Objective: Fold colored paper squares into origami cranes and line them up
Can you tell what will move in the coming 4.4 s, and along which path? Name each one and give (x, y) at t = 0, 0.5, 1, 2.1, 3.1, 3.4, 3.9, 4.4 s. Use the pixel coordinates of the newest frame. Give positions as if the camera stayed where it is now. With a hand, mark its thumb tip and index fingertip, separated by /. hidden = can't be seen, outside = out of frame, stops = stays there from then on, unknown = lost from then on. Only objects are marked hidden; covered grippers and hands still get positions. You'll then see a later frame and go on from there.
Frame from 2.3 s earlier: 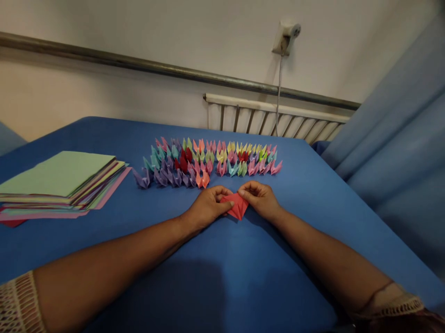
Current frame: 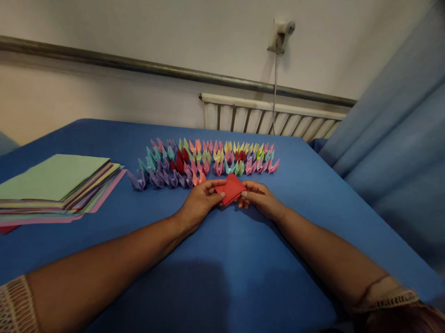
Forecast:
red origami paper: (231, 190) (232, 189) (231, 190) (232, 199) (230, 201) (230, 200) (230, 201) (233, 192)
left hand: (230, 195)/(227, 183) (229, 193)/(226, 183) (228, 194)/(226, 183) (240, 214)/(234, 185) (223, 192)/(223, 188) (224, 191)/(223, 191) (225, 194)/(227, 190) (232, 192)/(228, 184)
right hand: (241, 194)/(237, 195) (240, 194)/(237, 195) (241, 194)/(237, 195) (235, 194)/(241, 198) (237, 197)/(229, 188) (237, 197)/(232, 193) (237, 194)/(235, 187) (240, 187)/(243, 189)

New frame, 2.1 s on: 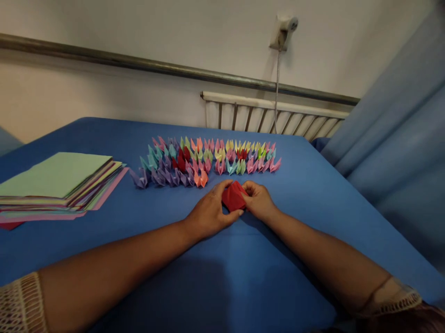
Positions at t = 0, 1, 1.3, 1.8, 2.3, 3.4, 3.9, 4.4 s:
left hand: (241, 212)/(236, 184) (225, 190)/(224, 186) (226, 190)/(225, 190) (226, 192)/(228, 188) (233, 190)/(229, 183) (228, 189)/(224, 189) (228, 186)/(230, 187) (235, 192)/(229, 190)
right hand: (236, 193)/(242, 196) (238, 196)/(230, 186) (238, 195)/(233, 192) (239, 193)/(237, 185) (241, 186)/(244, 188) (235, 194)/(242, 206) (235, 189)/(239, 203) (235, 191)/(238, 203)

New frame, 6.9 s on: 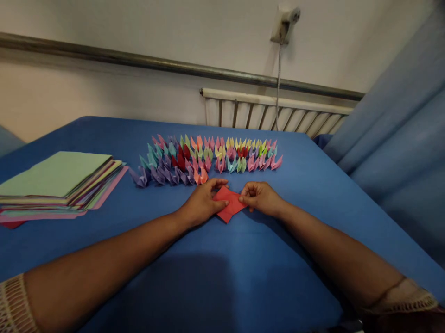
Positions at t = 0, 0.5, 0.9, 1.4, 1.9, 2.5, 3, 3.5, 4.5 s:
red origami paper: (229, 203) (232, 207) (241, 204) stops
left hand: (232, 203)/(230, 185) (230, 206)/(236, 203) (238, 212)/(240, 207) (236, 206)/(234, 209) (235, 204)/(233, 209) (235, 205)/(233, 208) (233, 205)/(233, 208) (239, 202)/(241, 201) (238, 204)/(236, 204)
right hand: (238, 199)/(244, 200) (241, 208)/(240, 202) (254, 203)/(249, 204) (254, 202)/(253, 204) (254, 209)/(252, 206) (241, 208)/(248, 197) (251, 206)/(252, 191) (256, 202)/(252, 191) (246, 206)/(245, 185)

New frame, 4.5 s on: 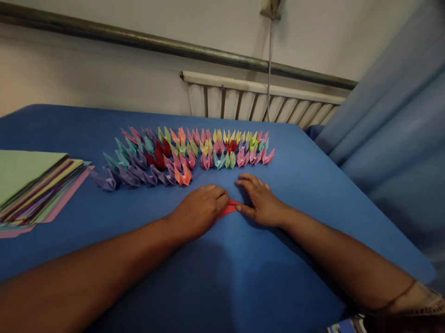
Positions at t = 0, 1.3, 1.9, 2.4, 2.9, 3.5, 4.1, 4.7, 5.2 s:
red origami paper: (228, 207) (230, 207) (230, 207) (231, 206) (230, 206) (220, 207) (218, 205) (214, 187) (218, 194)
left hand: (227, 206)/(225, 206) (226, 206)/(225, 209) (225, 208)/(225, 210) (226, 209)/(228, 210) (225, 211)/(230, 210) (209, 225)/(217, 213) (215, 225)/(212, 220) (210, 195)/(213, 199) (217, 208)/(212, 218)
right hand: (236, 207)/(235, 184) (240, 201)/(238, 182) (240, 202)/(239, 181) (243, 192)/(244, 175) (239, 204)/(232, 183) (227, 236)/(238, 202) (220, 233)/(226, 197) (225, 202)/(231, 183) (225, 199)/(230, 197)

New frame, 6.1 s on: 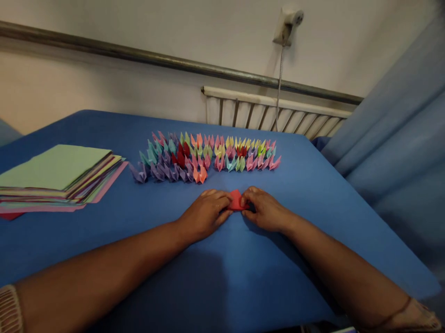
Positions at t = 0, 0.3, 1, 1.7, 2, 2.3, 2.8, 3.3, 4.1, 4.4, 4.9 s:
left hand: (231, 213)/(233, 211) (228, 207)/(225, 210) (227, 215)/(237, 212) (235, 200)/(240, 184) (234, 200)/(235, 200) (232, 201)/(235, 201) (231, 202)/(233, 202) (234, 206)/(236, 202) (232, 201)/(232, 192) (232, 204)/(228, 199) (230, 207)/(232, 206)
right hand: (245, 212)/(242, 208) (244, 206)/(245, 208) (244, 199)/(249, 194) (239, 204)/(240, 195) (241, 204)/(242, 194) (243, 206)/(242, 200) (248, 222)/(240, 204) (253, 201)/(247, 204) (245, 203)/(238, 198) (240, 203)/(233, 195) (237, 201)/(237, 199)

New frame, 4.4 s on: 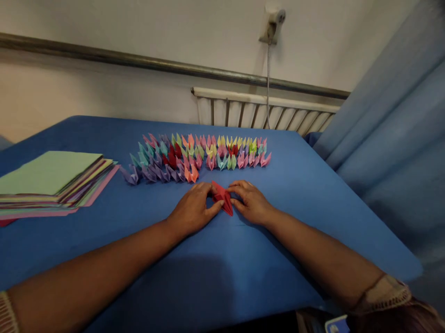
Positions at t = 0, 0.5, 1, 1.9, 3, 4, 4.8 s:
red origami paper: (223, 198) (225, 201) (227, 203) (227, 212) (222, 212) stops
left hand: (223, 202)/(219, 198) (221, 205)/(223, 204) (222, 217)/(226, 206) (220, 204)/(223, 202) (220, 217)/(225, 211) (221, 216)/(221, 216) (216, 205)/(216, 205)
right hand: (232, 201)/(225, 193) (229, 199)/(229, 197) (235, 203)/(234, 199) (232, 208)/(224, 202) (225, 218)/(224, 210) (224, 217)/(226, 212) (230, 210)/(229, 210)

